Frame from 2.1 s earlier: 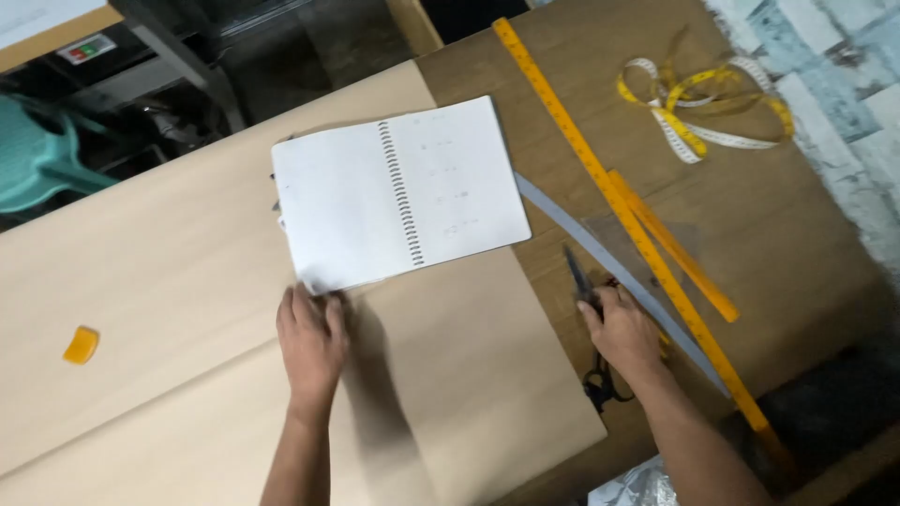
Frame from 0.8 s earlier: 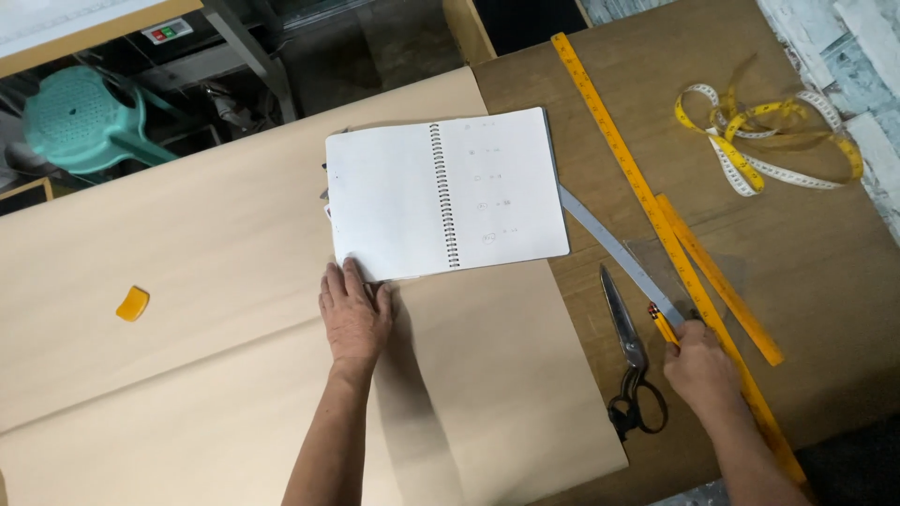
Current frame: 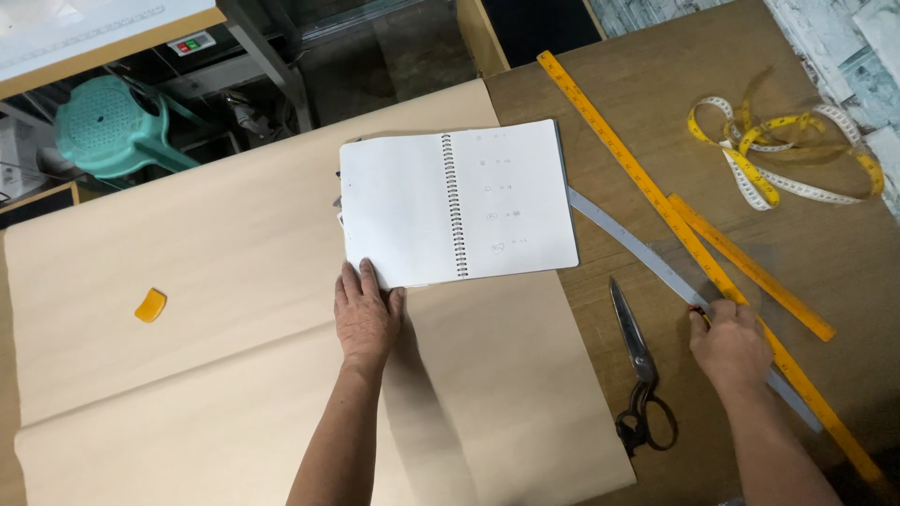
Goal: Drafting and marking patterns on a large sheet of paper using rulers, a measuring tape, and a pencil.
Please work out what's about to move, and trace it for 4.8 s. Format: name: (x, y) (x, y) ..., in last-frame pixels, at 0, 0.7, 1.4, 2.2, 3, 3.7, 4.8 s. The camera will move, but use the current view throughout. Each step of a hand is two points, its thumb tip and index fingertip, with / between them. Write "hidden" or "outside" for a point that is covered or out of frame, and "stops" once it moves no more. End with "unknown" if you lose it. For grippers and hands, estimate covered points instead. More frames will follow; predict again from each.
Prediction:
white spiral notebook: (456, 205) (456, 205) (456, 205) (456, 205) (456, 205) (457, 208) (485, 170)
long yellow ruler: (705, 263) (707, 266) (716, 266) (720, 273) stops
yellow pencil with red eraser: (699, 373) (719, 400) (713, 372) (719, 336) (668, 328) (592, 230) (621, 349)
yellow pencil with red eraser: (705, 376) (726, 406) (728, 380) (725, 329) (724, 362) stops
black tailor scissors: (643, 371) (643, 371) (643, 371) (643, 371) (655, 353) (677, 343) (677, 343)
gray curved ruler: (695, 298) (701, 306) (703, 277) (712, 287) stops
short orange ruler: (751, 267) (754, 267) (770, 241) stops
left hand: (400, 291)/(361, 261) (400, 290)/(361, 261) (398, 300)/(357, 269) (430, 443)/(396, 406) (379, 392)/(355, 365) (361, 266)/(347, 269) (360, 385)/(333, 358)
right hand: (691, 318)/(717, 310) (706, 320)/(720, 327) (706, 312)/(731, 328) (716, 355)/(728, 363) (649, 344)/(677, 352) (575, 248)/(581, 250) (610, 343)/(596, 331)

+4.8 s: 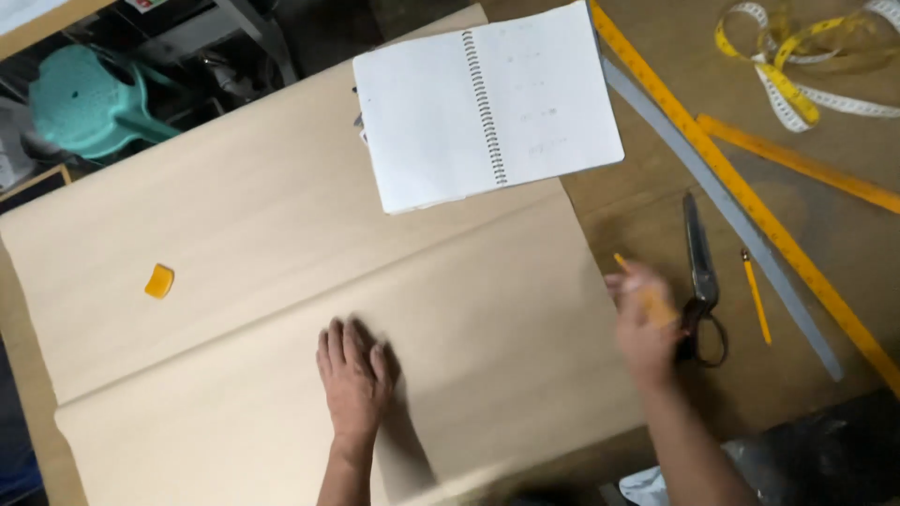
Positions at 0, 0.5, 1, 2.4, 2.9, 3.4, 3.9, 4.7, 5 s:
long yellow ruler: (752, 208) (752, 208) (752, 208) (553, 317) (346, 479) (363, 454) (390, 496) outside (409, 493)
yellow pencil with red eraser: (647, 292) (546, 407) (701, 346) (516, 364) outside (466, 496) (475, 493) outside outside
right hand: (634, 288)/(618, 275) (514, 408)/(539, 376) (698, 315)/(707, 320) (523, 379)/(485, 326) outside (430, 492)/(468, 471) (444, 488)/(478, 471) outside/(450, 485) (466, 475)/(537, 455)

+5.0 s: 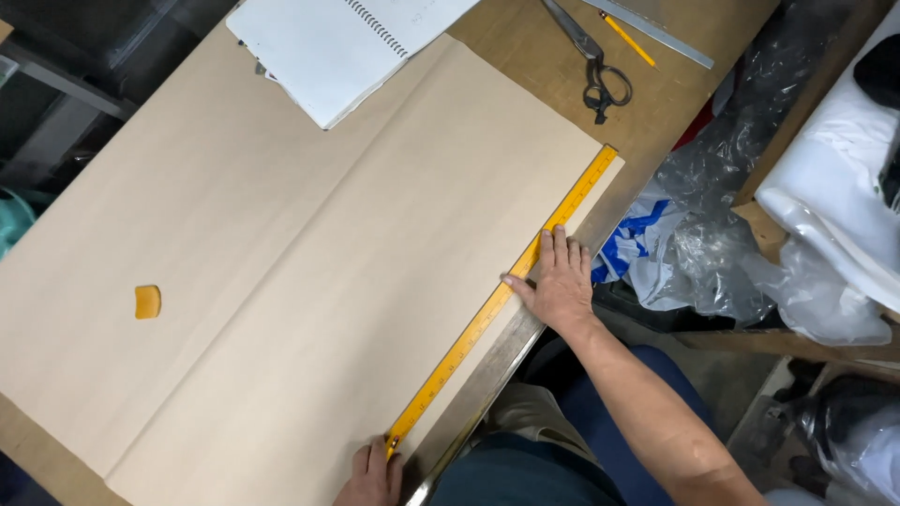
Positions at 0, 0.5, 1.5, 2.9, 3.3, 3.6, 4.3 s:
long yellow ruler: (470, 335) (475, 351) (457, 380) (494, 355) (491, 353) (487, 365) (470, 381)
yellow pencil with red eraser: (391, 448) (398, 456) outside hidden outside outside outside
left hand: (399, 454)/(380, 433) (401, 462)/(383, 447) outside outside outside outside outside
right hand: (504, 276)/(548, 229) (517, 284)/(560, 234) (514, 284)/(520, 272) (539, 290)/(574, 236) (532, 292)/(573, 236) (530, 296)/(574, 239) (524, 296)/(570, 237)

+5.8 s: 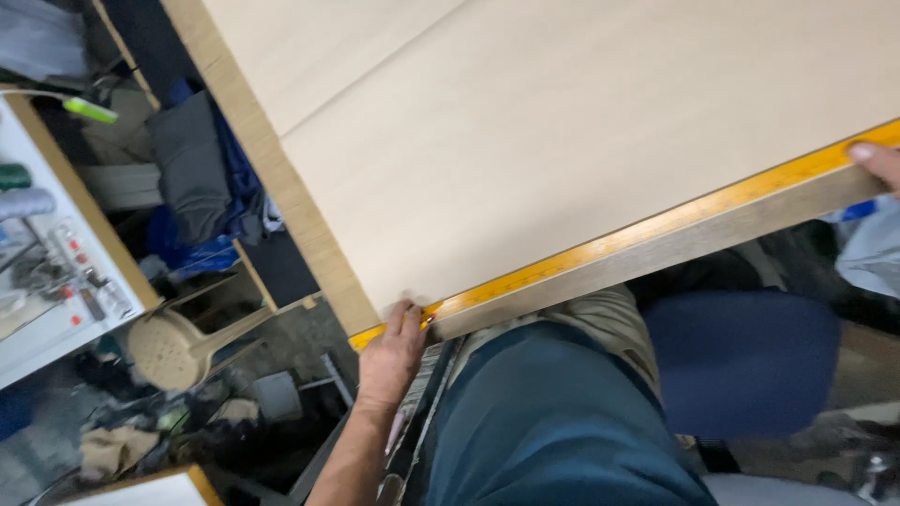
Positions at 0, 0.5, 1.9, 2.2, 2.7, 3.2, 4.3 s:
long yellow ruler: (689, 214) (692, 206) (820, 156) (756, 186) (806, 169) (752, 189) (701, 207)
yellow pencil with red eraser: hidden (460, 245) outside outside (572, 266) (511, 283) (675, 185)
left hand: (423, 330)/(415, 310) (459, 237)/(464, 240) outside outside (573, 267)/(580, 248) (553, 283)/(577, 252) (681, 182)/(685, 175)

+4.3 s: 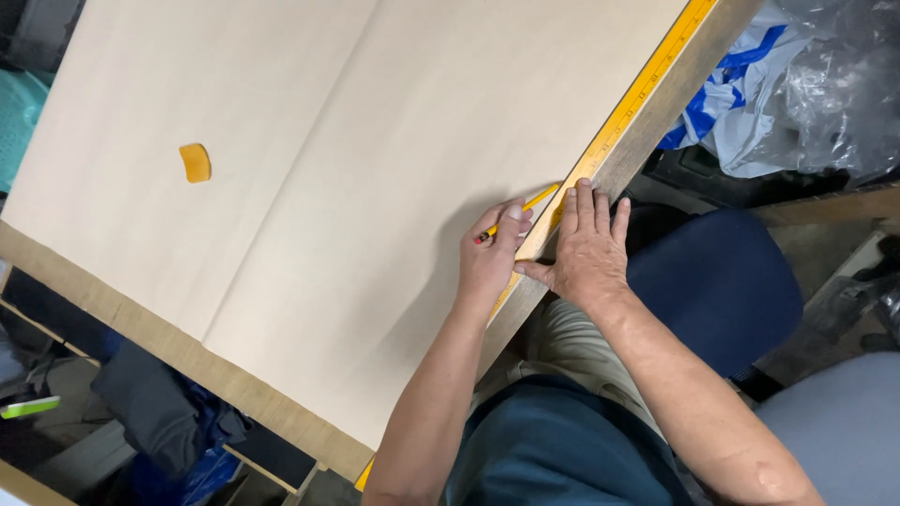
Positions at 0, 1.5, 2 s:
long yellow ruler: (558, 211) (512, 259) (409, 183)
yellow pencil with red eraser: (516, 214) (389, 424) (320, 373)
left hand: (516, 211)/(521, 201) (401, 422)/(380, 402) (329, 365)/(313, 352)
right hand: (519, 274)/(572, 197) (491, 264)/(553, 198) (498, 272)/(510, 217)

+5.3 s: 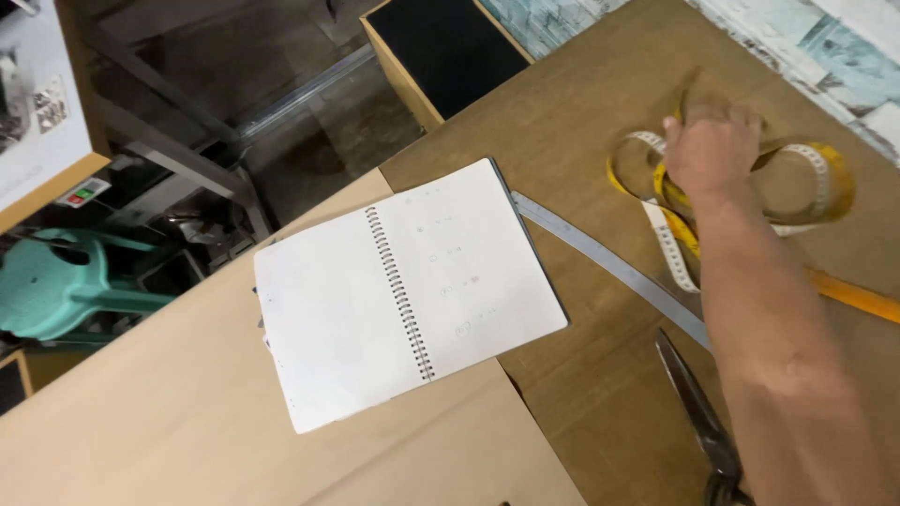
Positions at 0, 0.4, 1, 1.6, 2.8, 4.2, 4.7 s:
yellow and white measuring tape: (724, 183) (714, 181) outside outside (573, 493) (569, 481) (568, 480)
right hand: (672, 123)/(696, 118) (704, 89)/(703, 97) outside outside outside outside outside

